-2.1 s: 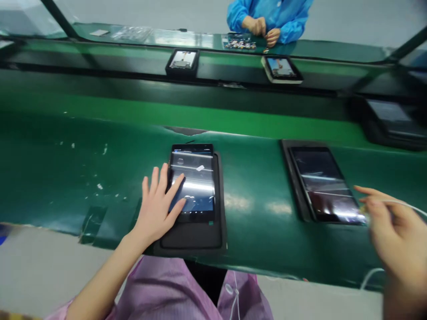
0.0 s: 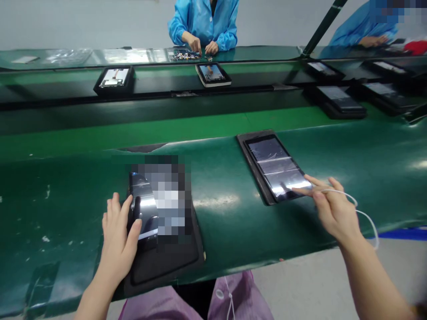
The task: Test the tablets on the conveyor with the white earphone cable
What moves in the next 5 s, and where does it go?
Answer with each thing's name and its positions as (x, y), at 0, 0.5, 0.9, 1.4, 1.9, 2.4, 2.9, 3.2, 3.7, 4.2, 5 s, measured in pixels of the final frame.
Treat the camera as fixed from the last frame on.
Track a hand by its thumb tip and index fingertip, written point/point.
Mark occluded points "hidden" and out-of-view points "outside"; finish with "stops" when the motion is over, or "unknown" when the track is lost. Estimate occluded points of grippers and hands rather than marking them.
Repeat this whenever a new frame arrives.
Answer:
white earphone cable: (354, 203) (349, 197) (350, 196) (308, 152) (341, 173) (324, 192) (340, 186) (334, 178) (199, 161) (164, 153) (218, 197)
right hand: (315, 194)/(302, 196) (316, 194)/(302, 195) (319, 193)/(303, 192) (285, 158)/(276, 161) (310, 174)/(297, 176) (298, 189)/(288, 193) (312, 186)/(304, 190) (305, 178)/(294, 179) (186, 155)/(194, 160) (141, 145)/(158, 152) (141, 150)/(153, 153)

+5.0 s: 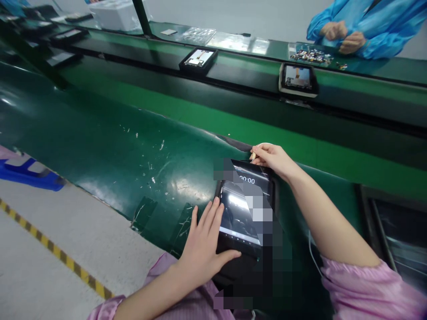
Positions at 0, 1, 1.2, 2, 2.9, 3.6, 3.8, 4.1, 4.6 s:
white earphone cable: (311, 244) (307, 226) (301, 216) (303, 225) (285, 154) (308, 269) stops
left hand: (238, 250)/(223, 203) (234, 248)/(222, 202) (233, 247)/(222, 202) (231, 249)/(223, 203) (231, 248)/(222, 201) (228, 236)/(224, 202) stops
right hand: (244, 146)/(252, 154) (251, 150)/(250, 151) (248, 148)/(248, 151) (254, 146)/(253, 154) (250, 154)/(258, 162) outside/(363, 294) outside outside outside

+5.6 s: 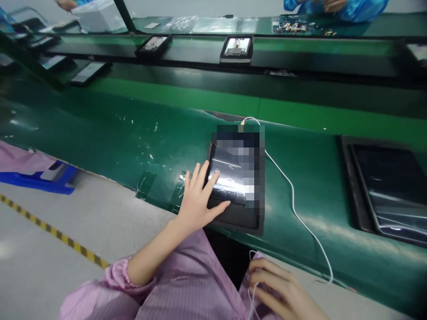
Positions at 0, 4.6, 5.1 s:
white earphone cable: (294, 204) (293, 186) (282, 166)
left hand: (225, 200)/(220, 173) (227, 197)/(216, 169) (233, 213)/(217, 175)
right hand: (248, 288)/(246, 294) (255, 128)/(250, 134) (227, 123)/(238, 134)

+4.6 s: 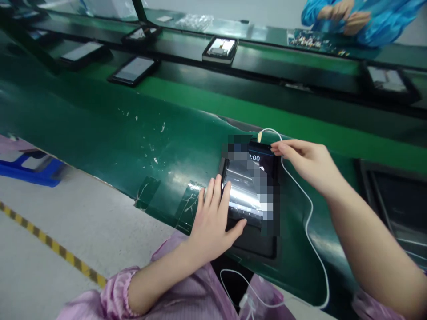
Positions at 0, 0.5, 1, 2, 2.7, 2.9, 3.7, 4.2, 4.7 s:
black tablet on foam tray: (249, 188) (249, 188) (249, 188) (251, 186) (363, 132) (393, 109) outside stops
black tablet on foam tray: (399, 218) (399, 218) (399, 218) (399, 218) (399, 218) (399, 218) (311, 242) (289, 226) (288, 230)
white earphone cable: (310, 209) (296, 185) (310, 194) (290, 225) outside outside (356, 227) (373, 272) (357, 224)
left hand: (240, 216)/(229, 183) (245, 235)/(231, 190) (236, 220)/(227, 180) (223, 207)/(226, 182) (305, 166)/(313, 122) (333, 136)/(334, 112) (245, 282)/(245, 216) (254, 287)/(243, 218) (258, 293)/(242, 217)
right hand: (279, 143)/(270, 148) (247, 133)/(254, 145) (252, 131)/(254, 145) (253, 120)/(252, 125) outside outside (349, 223)/(320, 229) (284, 162)/(283, 174) (274, 161)/(280, 175)

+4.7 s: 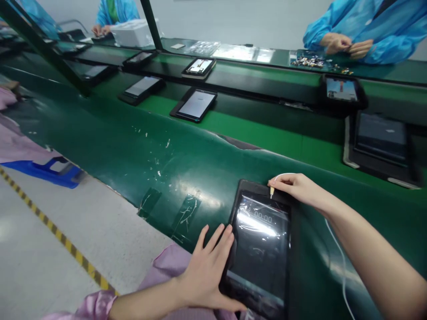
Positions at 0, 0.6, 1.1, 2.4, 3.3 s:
black tablet on foam tray: (259, 251) (259, 249) (257, 249) (264, 244) (262, 244)
white earphone cable: (340, 252) (338, 246) (345, 253) (313, 184) (307, 196)
left hand: (244, 313)/(231, 234) (247, 313)/(230, 234) (244, 310)/(230, 233) (250, 299)/(236, 234) (248, 300)/(237, 242)
right hand: (264, 182)/(272, 194) (268, 180)/(274, 191) (269, 182)/(273, 194) (272, 187)/(278, 199) (278, 211)/(279, 216)

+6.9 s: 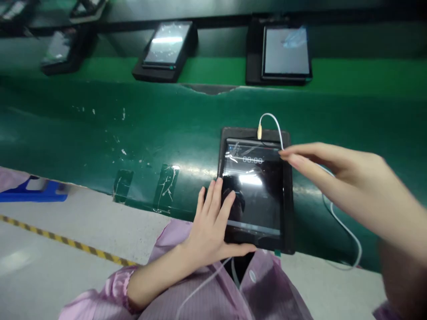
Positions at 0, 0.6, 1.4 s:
white earphone cable: (330, 204) (265, 109) (263, 111)
left hand: (255, 240)/(235, 189) (256, 244)/(226, 181) (256, 241)/(226, 180)
right hand: (297, 155)/(284, 157) (254, 126)/(257, 130) (253, 125)/(263, 134)

